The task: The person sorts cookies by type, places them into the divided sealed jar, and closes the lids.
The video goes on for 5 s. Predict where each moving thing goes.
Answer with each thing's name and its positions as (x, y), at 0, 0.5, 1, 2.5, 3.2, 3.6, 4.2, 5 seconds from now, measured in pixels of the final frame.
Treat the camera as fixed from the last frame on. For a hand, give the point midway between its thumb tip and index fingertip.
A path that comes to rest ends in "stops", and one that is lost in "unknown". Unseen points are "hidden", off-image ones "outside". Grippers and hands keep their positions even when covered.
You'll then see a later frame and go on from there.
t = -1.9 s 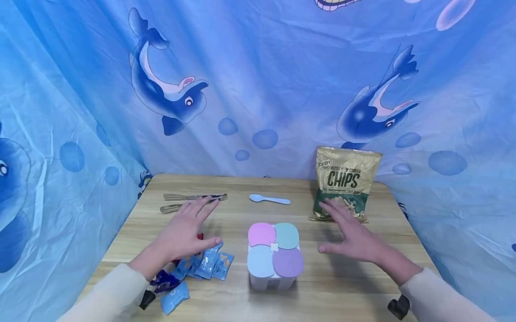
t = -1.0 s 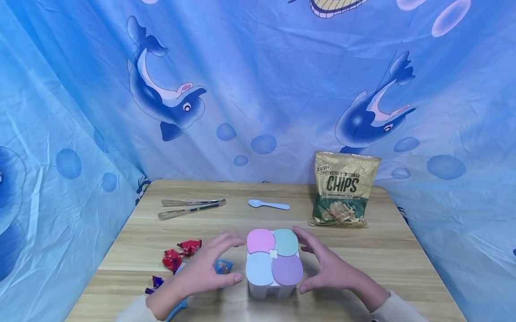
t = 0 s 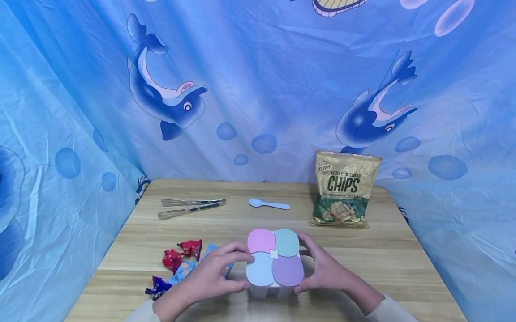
left hand: (248, 276) (249, 276) (249, 275) (258, 248) (258, 246) (258, 246) (258, 246) (215, 233)
right hand: (288, 261) (289, 259) (288, 260) (289, 261) (293, 252) (284, 258) (275, 265) (274, 268)

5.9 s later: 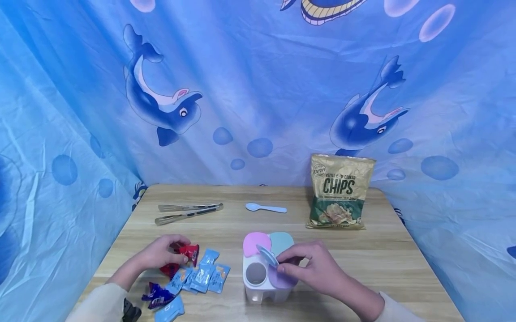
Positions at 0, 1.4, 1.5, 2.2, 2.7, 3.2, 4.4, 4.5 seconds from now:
red wrapped cookie: (189, 253) (196, 241) (203, 242) (237, 259) (248, 264) (256, 268) (258, 272) (258, 273)
left hand: (183, 255) (191, 243) (195, 243) (231, 258) (246, 263) (253, 269) (258, 280) (258, 279)

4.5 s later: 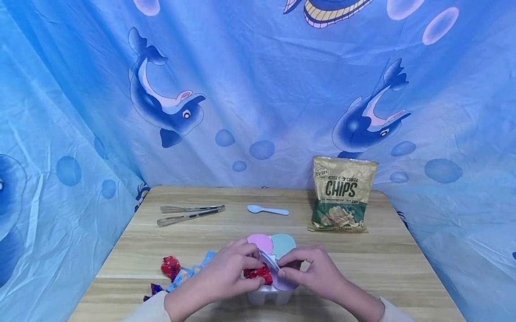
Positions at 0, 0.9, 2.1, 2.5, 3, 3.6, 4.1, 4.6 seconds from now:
left hand: (260, 281) (259, 283) (263, 286) (259, 286) (260, 286) (213, 253) (166, 247) (163, 263)

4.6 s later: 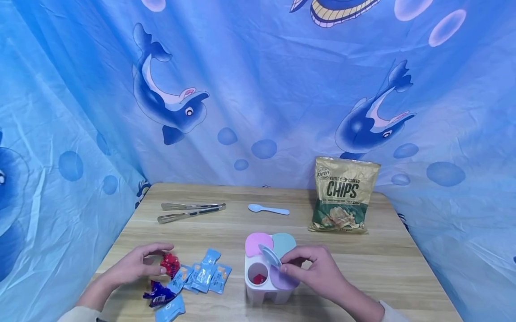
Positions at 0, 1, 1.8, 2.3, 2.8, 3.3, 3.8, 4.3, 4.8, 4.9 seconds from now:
red wrapped cookie: (170, 265) (170, 262) (183, 249) (209, 249) (236, 258) (255, 264) (259, 271) (266, 271) stops
left hand: (163, 260) (161, 262) (174, 248) (200, 248) (230, 259) (250, 273) (256, 279) (260, 280) stops

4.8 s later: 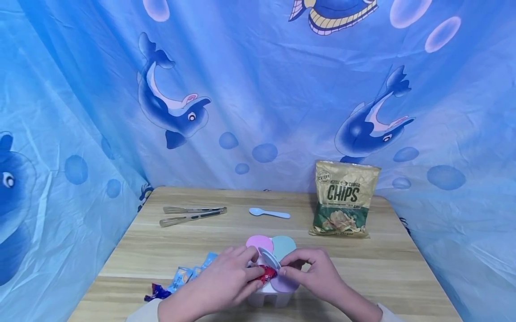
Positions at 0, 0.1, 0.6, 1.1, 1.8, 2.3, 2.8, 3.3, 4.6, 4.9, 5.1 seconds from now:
red wrapped cookie: (267, 274) (267, 274) (260, 275) (258, 273) stops
dark blue wrapped cookie: (159, 292) (159, 292) (159, 292) (159, 292) (159, 292) (159, 292) (159, 292) (165, 294) (160, 280) (175, 271) (189, 264)
left hand: (260, 284) (260, 284) (260, 281) (262, 287) (251, 271) (205, 252) (159, 275) (154, 289) (147, 284) (162, 273) (176, 264)

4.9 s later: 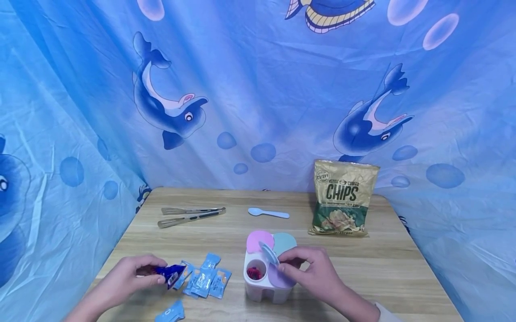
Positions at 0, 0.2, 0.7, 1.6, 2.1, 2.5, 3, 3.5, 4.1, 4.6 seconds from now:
dark blue wrapped cookie: (171, 274) (185, 267) (219, 254) (249, 261) (254, 266) (255, 262) (257, 265) stops
left hand: (159, 275) (173, 266) (209, 251) (246, 259) (256, 267) (254, 261) (251, 263) (253, 277) (251, 267) (259, 243)

